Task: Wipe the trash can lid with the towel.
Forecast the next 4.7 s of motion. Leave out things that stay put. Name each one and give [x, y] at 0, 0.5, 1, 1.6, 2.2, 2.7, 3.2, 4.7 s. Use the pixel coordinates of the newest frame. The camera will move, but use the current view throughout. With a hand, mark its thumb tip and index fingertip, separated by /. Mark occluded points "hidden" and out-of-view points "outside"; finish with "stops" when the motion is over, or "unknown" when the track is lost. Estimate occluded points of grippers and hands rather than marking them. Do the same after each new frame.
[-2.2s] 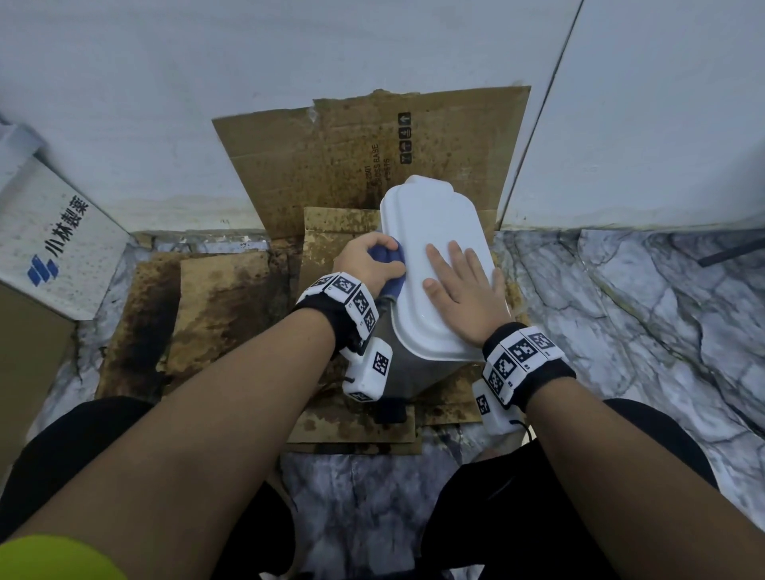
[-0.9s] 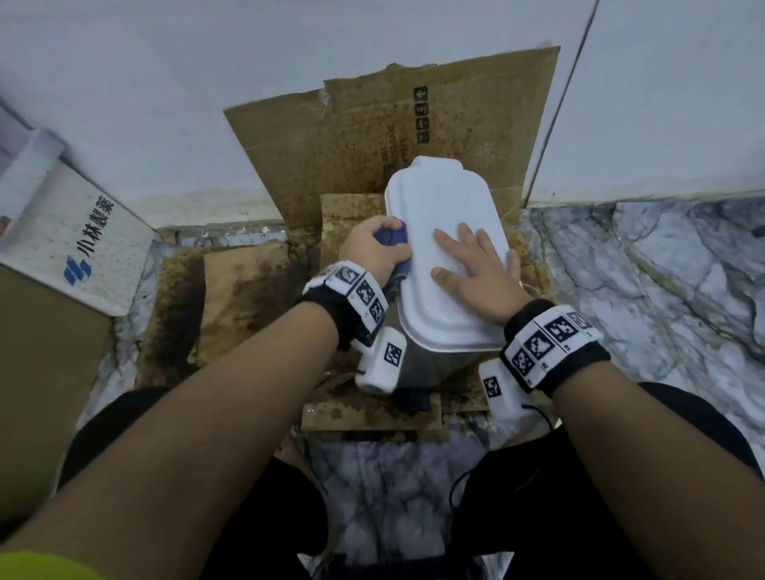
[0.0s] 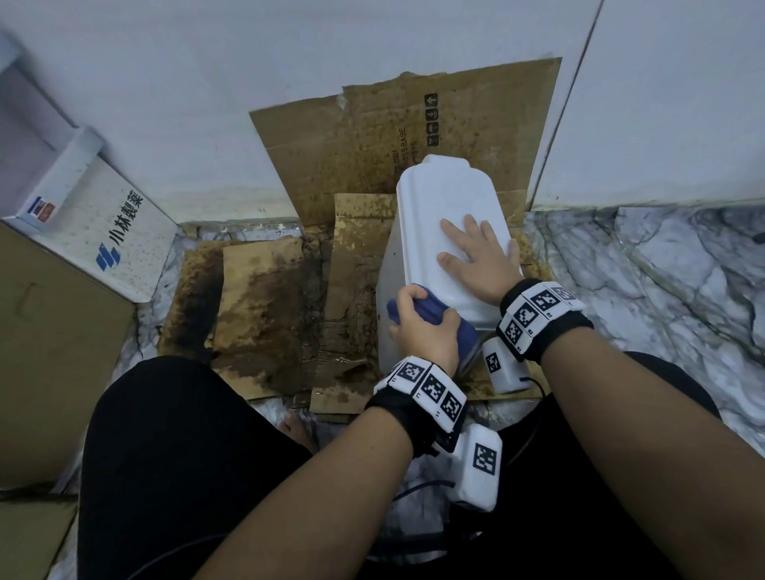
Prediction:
blue towel: [435, 321] [409, 344] [397, 282] [435, 260] [415, 302] [385, 324] [377, 349] [392, 273]
left hand: [452, 308]/[432, 296] [422, 344]/[420, 327] [404, 285]/[373, 265] [453, 281]/[438, 251] [429, 314]/[414, 297] [397, 330]/[384, 324] [382, 355]/[382, 358] [406, 278]/[395, 269]
right hand: [440, 250]/[444, 220] [469, 246]/[471, 219] [473, 239]/[489, 220] [474, 241]/[491, 221] [468, 241]/[479, 203] stops

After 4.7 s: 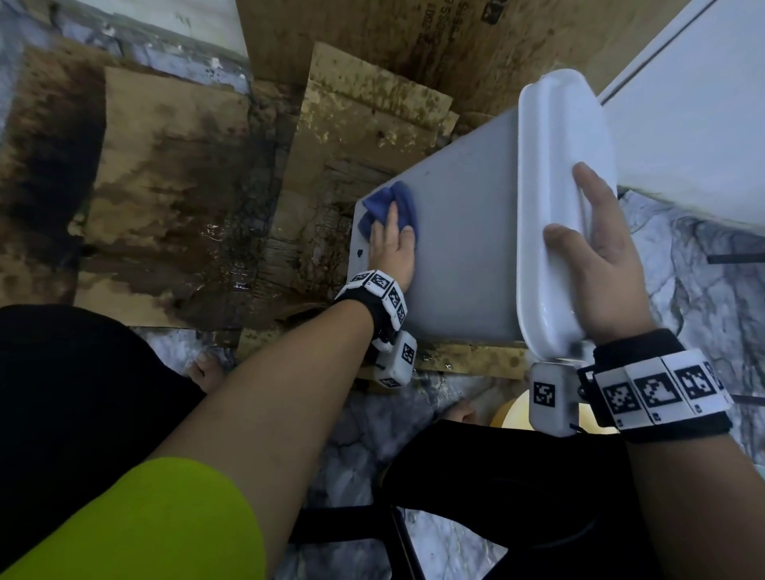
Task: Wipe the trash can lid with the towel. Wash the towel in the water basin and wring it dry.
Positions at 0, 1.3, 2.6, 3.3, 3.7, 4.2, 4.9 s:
white pedal trash can: [490, 227] [497, 227] [492, 238] [435, 221] [413, 281] stops
blue towel: [388, 209] [460, 102] [358, 201] [325, 155] [360, 158] [693, 255] [757, 500]
left hand: [408, 225]/[392, 203] [458, 121]/[453, 89] [358, 210]/[356, 202] [339, 114]/[326, 133] [353, 177]/[355, 131] [703, 250]/[729, 230] [729, 497]/[728, 457]
right hand: [556, 225]/[579, 168] [551, 222]/[575, 164] [551, 222]/[573, 165] [425, 211]/[456, 145] [420, 233]/[425, 180] [739, 257]/outside outside

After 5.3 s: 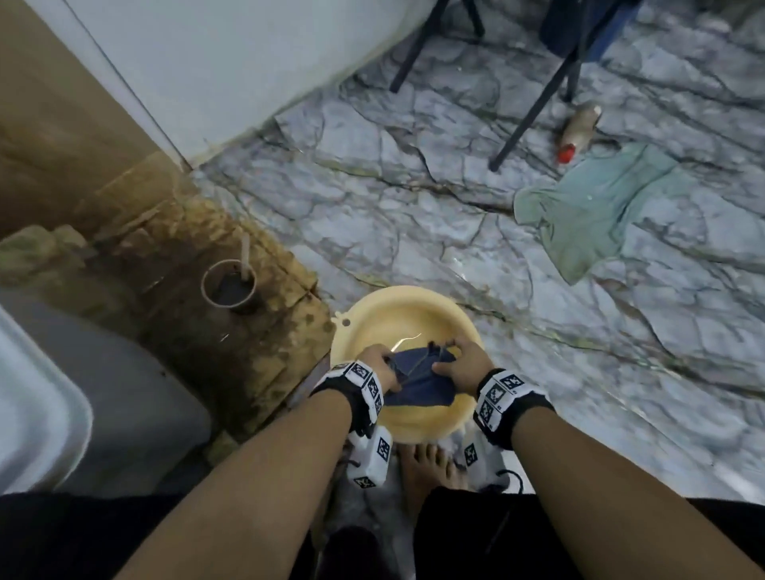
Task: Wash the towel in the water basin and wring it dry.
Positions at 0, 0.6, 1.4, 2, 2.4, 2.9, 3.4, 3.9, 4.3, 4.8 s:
blue towel: [420, 375] [412, 367] [410, 383] [416, 373] [423, 356] [414, 346] [413, 354] [418, 353] [422, 351] [422, 338]
left hand: [400, 386]/[395, 366] [400, 399]/[393, 366] [404, 382]/[400, 385] [411, 356]/[410, 362] [415, 320]/[410, 347] [396, 312]/[403, 347] [403, 325]/[406, 359] [409, 323]/[408, 356] [411, 347]/[408, 332] [403, 331]/[401, 301]
right hand: [433, 366]/[439, 349] [428, 391]/[411, 351] [413, 388]/[418, 389] [411, 380]/[409, 350] [418, 348]/[408, 335] [414, 333]/[404, 343] [416, 327]/[415, 360] [422, 322]/[419, 354] [423, 341]/[415, 334] [411, 345]/[410, 328]

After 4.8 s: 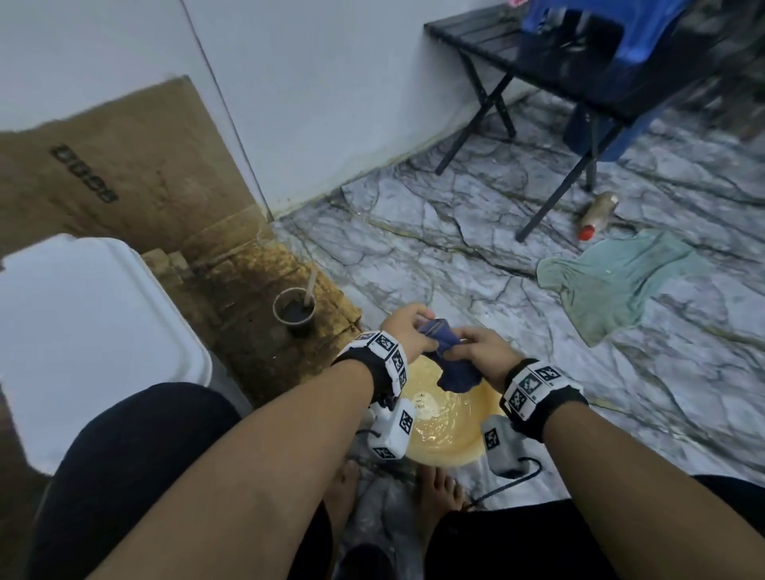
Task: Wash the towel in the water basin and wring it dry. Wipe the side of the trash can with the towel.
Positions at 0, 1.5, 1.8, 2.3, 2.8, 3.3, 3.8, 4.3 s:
white pedal trash can: [102, 341] [110, 367] [104, 335] [106, 300] [106, 300] [111, 296] [108, 290] [101, 294]
blue towel: [449, 354] [205, 338] [177, 325] [68, 278] [62, 274] [56, 265] [120, 325] [151, 358]
left hand: [434, 347]/[435, 323] [100, 425]/[74, 367] [49, 325]/[29, 276] [18, 241]/[3, 209] [14, 229]/[3, 202] [5, 221]/outside outside outside
right hand: [441, 358]/[440, 345] [203, 333]/[209, 313] [179, 318]/[188, 300] [81, 307]/[86, 245] [25, 300]/[82, 248] [6, 296]/[83, 241] [72, 356]/[141, 303] [110, 385]/[177, 339]

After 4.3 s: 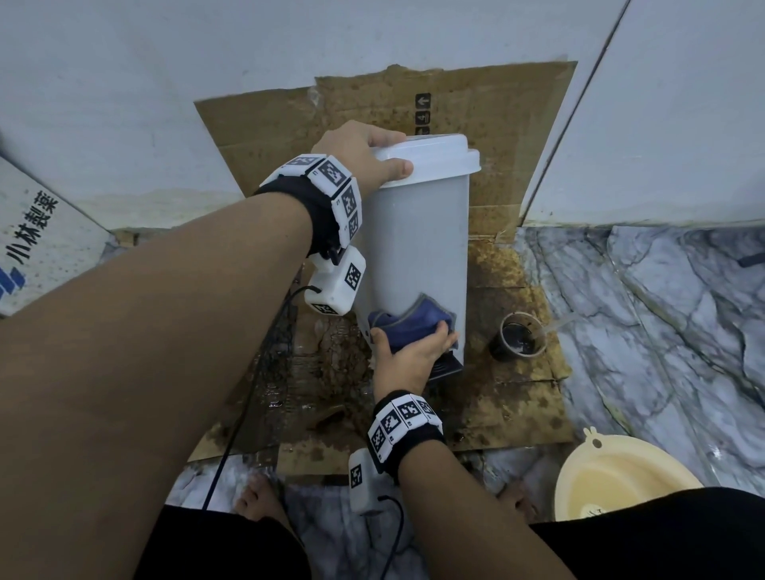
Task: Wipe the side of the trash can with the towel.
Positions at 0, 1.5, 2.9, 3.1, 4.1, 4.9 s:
white pedal trash can: [415, 249] [411, 257] [397, 256] [394, 255] [392, 283] [420, 349]
blue towel: [414, 324] [505, 231] [439, 326] [439, 340] [478, 360] [541, 368]
left hand: [411, 160]/[403, 134] [399, 164]/[389, 137] [373, 162]/[365, 141] [370, 160]/[361, 141] [359, 230]/[356, 197] [465, 375]/[448, 331]
right hand: [377, 329]/[439, 319] [493, 230]/[530, 214] [424, 327]/[440, 296] [427, 336]/[439, 308] [470, 349]/[473, 339] [551, 358]/[537, 339]

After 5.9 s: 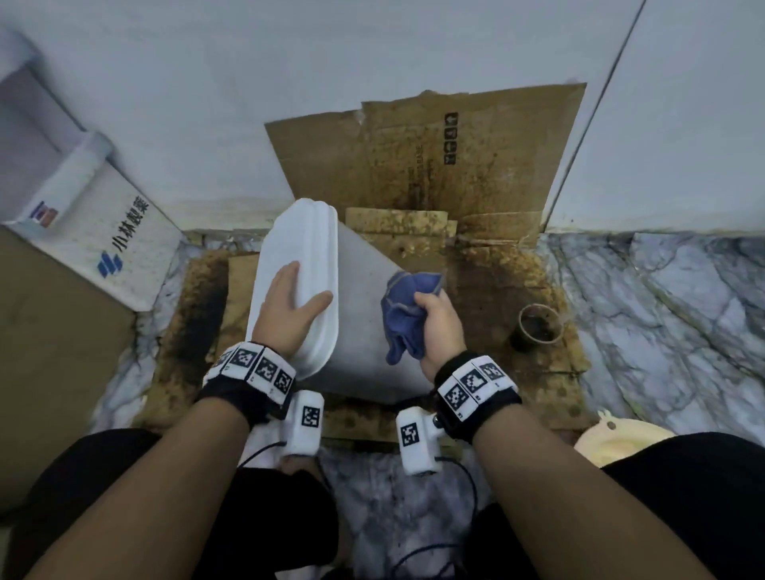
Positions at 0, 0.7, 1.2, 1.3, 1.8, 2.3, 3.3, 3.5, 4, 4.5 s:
white pedal trash can: [347, 309] [326, 310] [324, 312] [324, 311] [319, 312] [318, 310] [319, 308] [317, 308] [318, 307] [312, 310]
blue towel: [408, 313] [309, 313] [312, 322] [321, 328] [367, 335] [413, 338] [309, 284] [306, 271] [305, 266] [373, 290]
left hand: [325, 290]/[294, 260] [277, 309]/[253, 281] [273, 312]/[250, 284] [269, 314]/[247, 285] [265, 315]/[246, 285] [266, 315]/[248, 286] [275, 307]/[253, 283] [270, 310]/[250, 284] [268, 311]/[248, 286] [260, 316]/[247, 288]
right hand: [412, 296]/[408, 285] [294, 319]/[300, 294] [296, 339]/[301, 308] [305, 341]/[309, 312] [355, 347]/[361, 322] [404, 343]/[415, 327] [304, 285]/[304, 272] [294, 292]/[289, 265] [294, 292]/[293, 261] [363, 311]/[362, 285]

